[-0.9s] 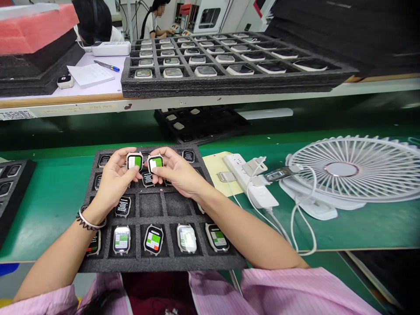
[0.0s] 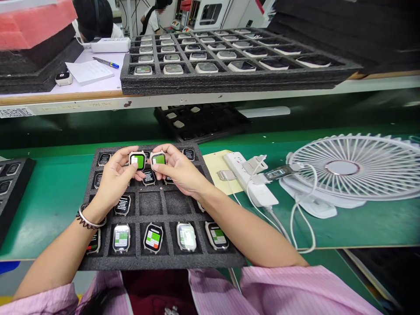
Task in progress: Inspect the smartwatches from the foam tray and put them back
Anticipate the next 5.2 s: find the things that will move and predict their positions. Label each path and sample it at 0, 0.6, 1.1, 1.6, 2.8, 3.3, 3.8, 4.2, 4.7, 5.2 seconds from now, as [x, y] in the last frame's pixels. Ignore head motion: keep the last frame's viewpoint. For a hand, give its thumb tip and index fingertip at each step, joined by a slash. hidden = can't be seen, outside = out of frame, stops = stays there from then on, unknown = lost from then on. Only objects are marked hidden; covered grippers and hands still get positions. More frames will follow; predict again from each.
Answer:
square smartwatch with silver case: [137, 161] [137, 164] [138, 158] [138, 161] [149, 194] [152, 204] stops
square smartwatch with silver case: [158, 160] [159, 159] [161, 158] [160, 158] [178, 185] [177, 202] stops
square smartwatch with silver case: [94, 241] [94, 241] [94, 241] [94, 241] [94, 241] [94, 241] [92, 240] [70, 234] [129, 162] [136, 168]
square smartwatch with silver case: [201, 207] [201, 207] [201, 207] [201, 207] [201, 207] [201, 207] [203, 203] [205, 203] [154, 158] [156, 160]
left hand: [142, 162]/[138, 149] [140, 159]/[137, 152] [141, 166]/[136, 146] [139, 163]/[138, 149] [153, 205]/[152, 187] [103, 235]/[104, 221] [88, 242]/[90, 230] [79, 241]/[72, 218] [142, 170]/[126, 151] [141, 180]/[137, 157]
right hand: [151, 166]/[154, 154] [153, 161]/[155, 152] [158, 148]/[158, 150] [158, 150]/[158, 149] [177, 197]/[171, 177] [210, 205]/[200, 193] [207, 204]/[205, 193] [201, 204]/[199, 186] [154, 170]/[157, 143] [154, 168]/[155, 153]

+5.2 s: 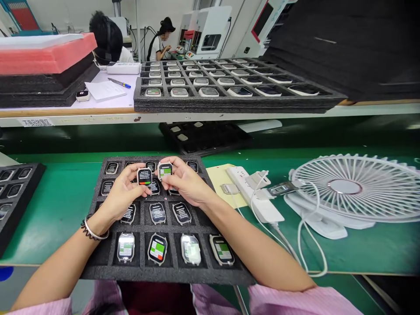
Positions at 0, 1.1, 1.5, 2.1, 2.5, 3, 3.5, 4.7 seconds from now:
square smartwatch with silver case: [144, 177] [144, 178] [145, 180] [144, 181] [144, 180] [149, 183] [140, 216] [143, 172]
square smartwatch with silver case: [165, 171] [167, 171] [168, 172] [166, 172] [165, 173] [161, 168] [189, 260] [165, 170]
left hand: [148, 188]/[145, 167] [149, 186]/[143, 169] [145, 179]/[144, 170] [147, 180]/[143, 171] [148, 180]/[142, 171] [160, 204]/[155, 172] [163, 249]/[153, 184] [141, 168]/[140, 160]
right hand: [161, 177]/[162, 164] [163, 179]/[162, 163] [162, 174]/[163, 164] [164, 180]/[162, 165] [161, 176]/[160, 165] [160, 179]/[158, 158] [188, 306]/[175, 264] [166, 164]/[158, 158]

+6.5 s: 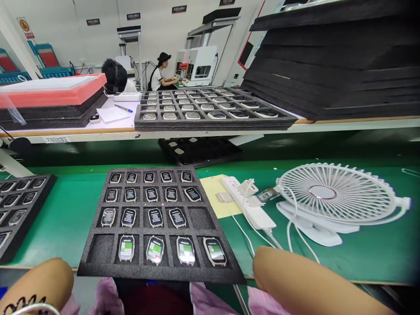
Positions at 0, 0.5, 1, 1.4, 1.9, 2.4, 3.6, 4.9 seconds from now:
square smartwatch with silver case: hidden hidden [131, 169] [140, 182] [145, 185] [145, 186] [142, 162] [132, 31]
square smartwatch with silver case: hidden hidden hidden [157, 180] [161, 181] [161, 181] [160, 163] [165, 15]

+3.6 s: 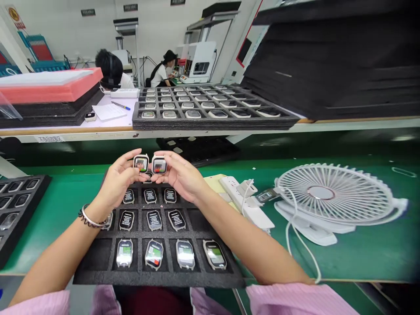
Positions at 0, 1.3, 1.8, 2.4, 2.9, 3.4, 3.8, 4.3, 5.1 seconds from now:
square smartwatch with silver case: [140, 164] [129, 18] [135, 136] [139, 181] [143, 183] [143, 183] [141, 182] stops
square smartwatch with silver case: [159, 164] outside [157, 130] [154, 179] [157, 181] stops
left hand: [142, 169]/[140, 150] [149, 30]/outside [146, 145]/[135, 117] [147, 184]/[141, 171] [148, 185]/[143, 174] [146, 184]/[143, 174] [145, 185]/[141, 175] [145, 188]/[141, 173] [145, 189]/[139, 171]
right hand: [161, 154]/[156, 154] [164, 31]/outside [159, 147]/[150, 119] [154, 183]/[151, 171] [156, 185]/[153, 174] [157, 189]/[154, 174] stops

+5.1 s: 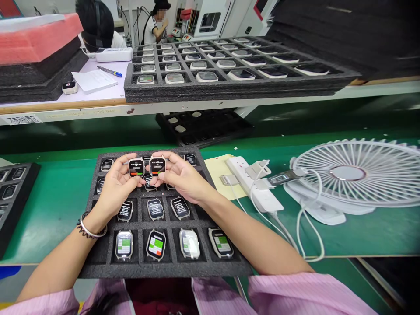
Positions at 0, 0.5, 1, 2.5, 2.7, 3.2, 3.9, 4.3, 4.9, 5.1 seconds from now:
left hand: [143, 178]/[135, 157] [145, 176]/[136, 158] [144, 175]/[138, 163] [145, 175]/[138, 163] [140, 167]/[137, 162] [142, 173]/[138, 163] [144, 177]/[138, 159] [141, 170]/[135, 164] [145, 176]/[135, 159] [144, 178]/[135, 157]

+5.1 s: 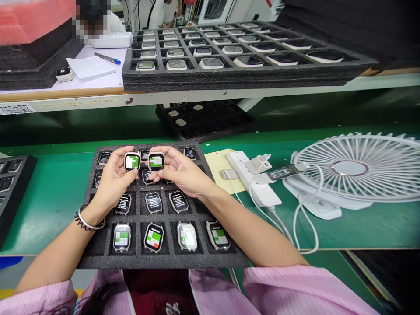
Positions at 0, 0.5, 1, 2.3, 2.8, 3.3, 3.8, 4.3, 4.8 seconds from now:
left hand: [142, 171]/[133, 150] [139, 163]/[132, 155] [139, 161]/[132, 156] [141, 168]/[135, 150] [140, 163]/[134, 157] [141, 171]/[133, 149] [140, 164]/[135, 155] [142, 163]/[135, 157] [143, 170]/[136, 154]
right hand: [156, 175]/[152, 152] [154, 170]/[152, 154] [155, 164]/[153, 153] [154, 169]/[154, 154] [155, 160]/[154, 157] [158, 174]/[156, 153] [154, 164]/[156, 156] [155, 161]/[155, 155] [157, 165]/[155, 150]

